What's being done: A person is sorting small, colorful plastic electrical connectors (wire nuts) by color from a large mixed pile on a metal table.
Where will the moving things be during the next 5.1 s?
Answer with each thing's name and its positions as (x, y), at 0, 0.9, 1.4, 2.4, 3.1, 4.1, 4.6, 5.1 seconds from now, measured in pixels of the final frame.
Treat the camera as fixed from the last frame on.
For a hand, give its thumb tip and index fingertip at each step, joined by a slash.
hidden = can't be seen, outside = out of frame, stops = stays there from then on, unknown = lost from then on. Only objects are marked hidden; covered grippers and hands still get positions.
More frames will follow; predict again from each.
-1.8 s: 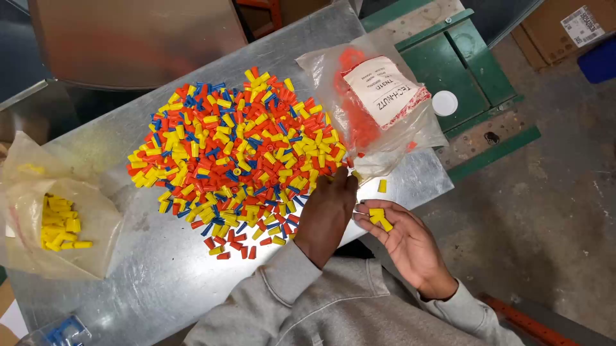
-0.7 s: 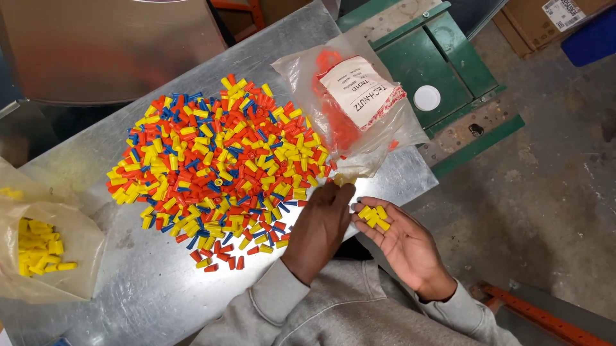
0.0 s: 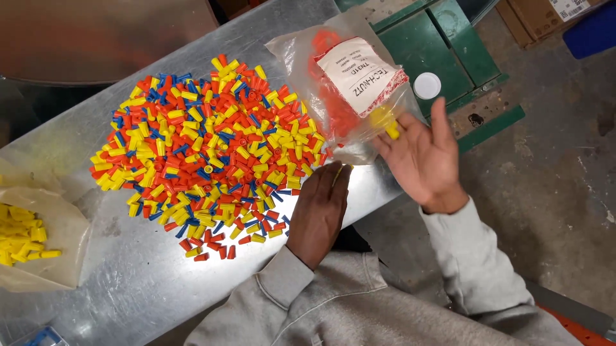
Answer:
clear plastic bag of orange wire nuts: (346, 85) (337, 80) (329, 70) (327, 68) (329, 68) (324, 67) (322, 58) (319, 58)
handful of yellow wire nuts: (385, 120) (365, 102) (355, 93) (353, 91) (384, 97) (381, 137) (374, 155) (368, 158)
left hand: (343, 188)/(349, 166) (346, 177)/(352, 155) (344, 135)/(344, 95) (344, 135)/(340, 88) (353, 131)/(361, 99) (340, 103)/(348, 92) (335, 96)/(337, 82) (340, 95)/(347, 81)
right hand: (447, 100)/(381, 98) (378, 100)/(365, 109) (351, 104)/(352, 85) (336, 96)/(338, 72) (390, 98)/(388, 86) (386, 135)/(381, 122) (379, 150)/(372, 136) (378, 151)/(367, 138)

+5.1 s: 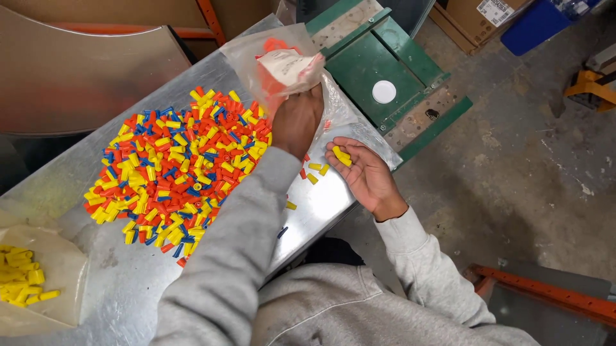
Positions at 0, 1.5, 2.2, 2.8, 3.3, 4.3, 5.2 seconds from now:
clear plastic bag of orange wire nuts: (285, 77) (284, 69) (283, 66) (280, 65) (280, 64) (292, 83) (292, 83)
handful of yellow wire nuts: (342, 156) (318, 119) hidden hidden hidden (211, 244) hidden
left hand: (308, 106)/(312, 93) (275, 51)/(292, 44) (315, 81)/(321, 66) (306, 81)/(315, 64) (295, 72)/(306, 60) (172, 267)/(170, 244) (92, 315)/(65, 304)
right hand: (349, 147)/(337, 139) (313, 108)/(304, 96) (287, 77)/(292, 76) (299, 84)/(301, 83) (305, 89)/(309, 85) (202, 228)/(193, 238) (1, 225)/outside

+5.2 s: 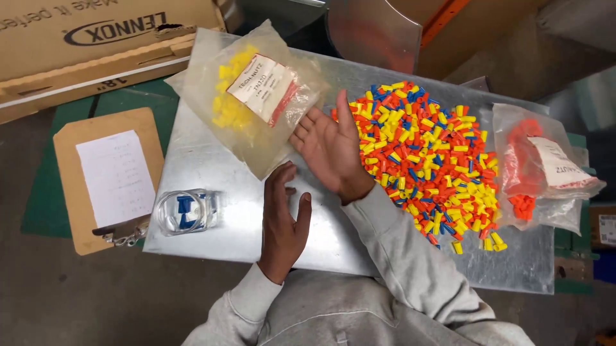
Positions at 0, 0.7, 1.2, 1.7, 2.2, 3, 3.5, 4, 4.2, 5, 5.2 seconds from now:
handful of yellow wire nuts: hidden hidden (400, 232) (409, 249) (398, 221) (427, 244) (424, 239) (357, 191) (305, 136) hidden hidden
left hand: (304, 194)/(295, 168) (374, 225)/(371, 228) (399, 243)/(399, 229) (368, 208)/(385, 194) (403, 222)/(409, 202) (378, 204)/(395, 191) (396, 198)/(401, 189) (346, 202)/(342, 223) (338, 244)/(314, 259) (377, 243)/(383, 219) (377, 240)/(389, 220)
right hand: (346, 91)/(288, 94) (394, 247)/(383, 241) (404, 242)/(387, 230) (417, 237)/(398, 232) (415, 220)/(393, 212) (437, 233)/(421, 235) (434, 227)/(420, 233) (367, 179)/(345, 171) (324, 115)/(300, 110) (415, 246)/(410, 239) (399, 255)/(392, 240)

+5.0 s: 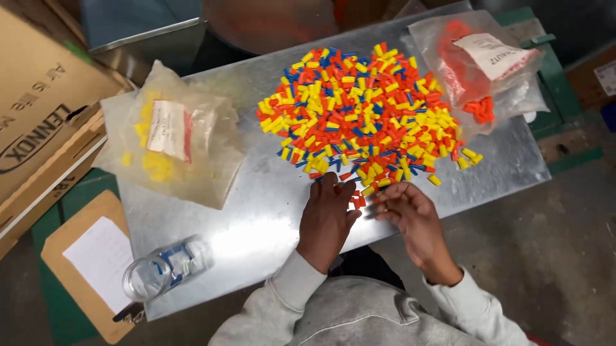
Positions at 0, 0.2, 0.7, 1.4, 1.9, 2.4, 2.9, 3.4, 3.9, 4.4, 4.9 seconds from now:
handful of orange wire nuts: hidden hidden hidden (384, 201) (406, 210) (407, 206) (451, 175) hidden hidden hidden hidden
left hand: (356, 211)/(351, 187) (357, 208)/(359, 184) (348, 196)/(360, 174) (355, 184)/(365, 168) (353, 185)/(362, 175) (353, 193)/(365, 172) (426, 188)/(414, 164) (391, 187)/(390, 170) (382, 201)/(398, 184) (378, 189)/(386, 172) (361, 188)/(368, 169)
right hand: (391, 197)/(385, 192) (382, 212)/(372, 200) (377, 207)/(362, 198) (391, 184)/(366, 179) (411, 194)/(387, 194) (411, 191)/(383, 189) (469, 166)/(439, 155) (603, 57)/(525, 51) (408, 205)/(409, 181) (403, 186)/(392, 170) (406, 178)/(396, 168)

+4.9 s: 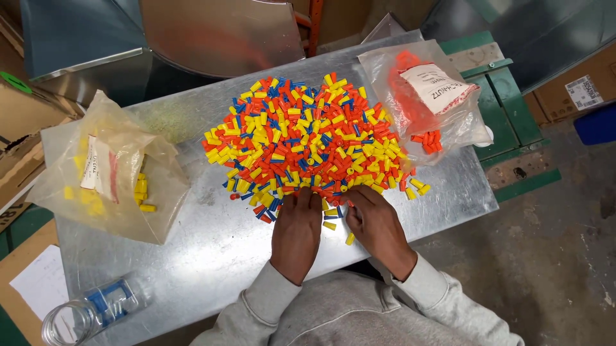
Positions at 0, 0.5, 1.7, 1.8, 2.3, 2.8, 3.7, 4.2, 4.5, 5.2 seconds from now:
handful of orange wire nuts: hidden (360, 201) (358, 224) (355, 224) (357, 216) (360, 216) hidden hidden hidden hidden
left hand: (310, 217)/(316, 198) (306, 215)/(318, 199) (319, 195)/(326, 181) (319, 196)/(328, 181) (326, 197)/(331, 187) (332, 203)/(340, 191) (351, 201)/(346, 181) (344, 172)/(350, 152) (341, 174)/(348, 162) (359, 173)/(369, 161)
right hand: (352, 209)/(341, 199) (364, 203)/(360, 192) (363, 206)/(346, 207) (359, 208)/(344, 209) (357, 204)/(340, 200) (362, 204)/(344, 201) (531, 105)/(462, 90) (399, 181)/(391, 166) (385, 183)/(374, 173) (373, 173)/(354, 169)

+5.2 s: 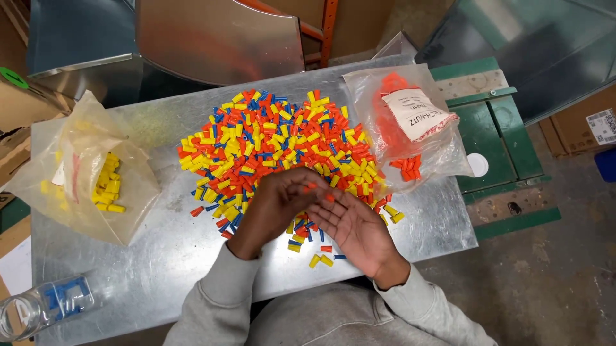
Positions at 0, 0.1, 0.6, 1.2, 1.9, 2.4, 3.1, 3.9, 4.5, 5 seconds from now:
handful of orange wire nuts: (318, 192) (326, 198) (408, 186) hidden hidden hidden hidden hidden hidden hidden
handful of orange wire nuts: hidden hidden hidden hidden hidden hidden hidden (308, 191) (393, 213) hidden
left hand: (321, 196)/(333, 185) (333, 202)/(346, 190) (289, 196)/(292, 177) (296, 194)/(298, 178) (301, 193)/(303, 179) (302, 200)/(305, 183) (295, 202)/(299, 184) (306, 199)/(312, 184) (294, 196)/(300, 173) (286, 183)/(290, 172)
right hand: (346, 196)/(328, 189) (350, 195)/(335, 188) (420, 178)/(406, 166) (418, 170)/(423, 156) (318, 208)/(309, 200) (308, 208)/(302, 195) (316, 201)/(312, 193) (334, 192)/(315, 180) (407, 202)/(395, 190) (442, 170)/(435, 157)

